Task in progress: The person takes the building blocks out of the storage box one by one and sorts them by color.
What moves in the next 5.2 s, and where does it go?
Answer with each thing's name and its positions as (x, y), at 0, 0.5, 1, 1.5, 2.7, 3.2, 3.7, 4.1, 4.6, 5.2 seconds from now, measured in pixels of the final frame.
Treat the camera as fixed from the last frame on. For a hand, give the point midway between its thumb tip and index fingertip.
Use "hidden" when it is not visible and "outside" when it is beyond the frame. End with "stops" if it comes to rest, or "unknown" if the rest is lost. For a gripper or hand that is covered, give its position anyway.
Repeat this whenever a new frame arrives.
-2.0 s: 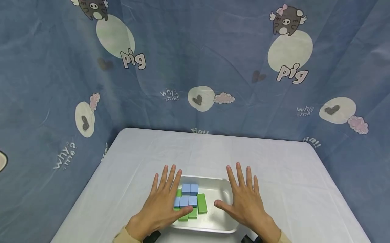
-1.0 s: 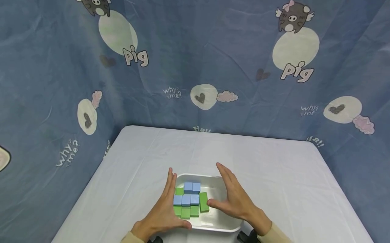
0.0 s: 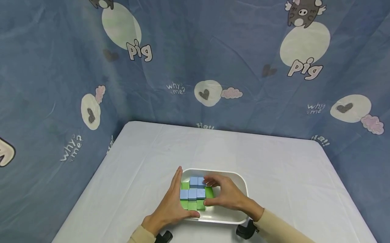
light blue cube block: (201, 194) (201, 194) (202, 194) (203, 193) (229, 170) (244, 159) (246, 159) (247, 160) (245, 163) (244, 165)
right hand: (198, 188) (196, 192) (195, 196) (196, 192) (221, 171) (235, 160) (238, 160) stops

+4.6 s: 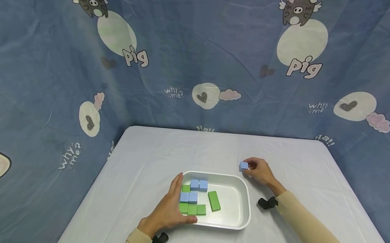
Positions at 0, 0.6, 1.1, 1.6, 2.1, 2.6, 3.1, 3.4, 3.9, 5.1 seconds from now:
right hand: (238, 166) (238, 165) (243, 155) (234, 149) (218, 152) (206, 162) (201, 171) (196, 177) (192, 184) (195, 190)

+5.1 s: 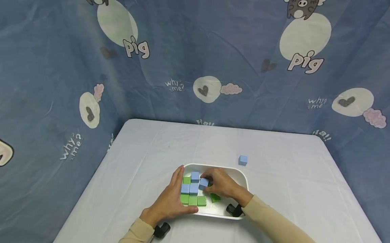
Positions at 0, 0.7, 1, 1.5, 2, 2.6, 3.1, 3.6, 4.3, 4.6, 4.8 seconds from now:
light blue cube block: (204, 184) (205, 179) (211, 171) (224, 161) (240, 153) (255, 152) (261, 156) (259, 158) (253, 160) stops
right hand: (196, 183) (198, 180) (204, 172) (216, 161) (231, 155) (246, 153) (251, 156) (250, 158) (245, 161) stops

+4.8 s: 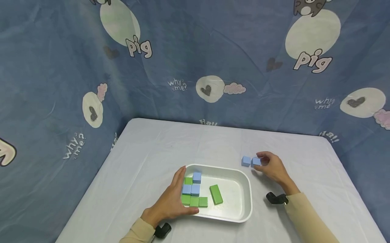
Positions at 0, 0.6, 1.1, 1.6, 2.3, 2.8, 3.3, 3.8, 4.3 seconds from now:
right hand: (249, 160) (249, 152) (242, 151) (226, 150) (202, 159) (194, 168) (187, 174) (187, 177) (187, 184)

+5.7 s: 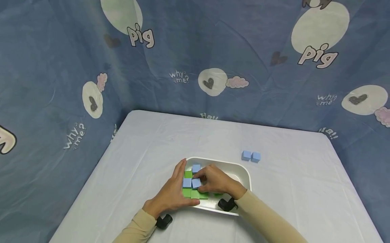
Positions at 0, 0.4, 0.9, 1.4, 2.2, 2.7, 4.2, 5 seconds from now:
light blue cube block: (196, 183) (196, 177) (202, 169) (215, 160) (236, 154) (255, 149) (270, 158) (267, 159)
right hand: (190, 183) (191, 178) (195, 170) (208, 162) (228, 155) (245, 150) (262, 158) (259, 159)

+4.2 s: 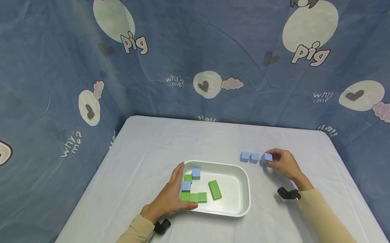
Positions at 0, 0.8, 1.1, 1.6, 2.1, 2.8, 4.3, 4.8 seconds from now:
right hand: (260, 158) (258, 159) (258, 157) (254, 153) (241, 156) (222, 159) (194, 166) (192, 167)

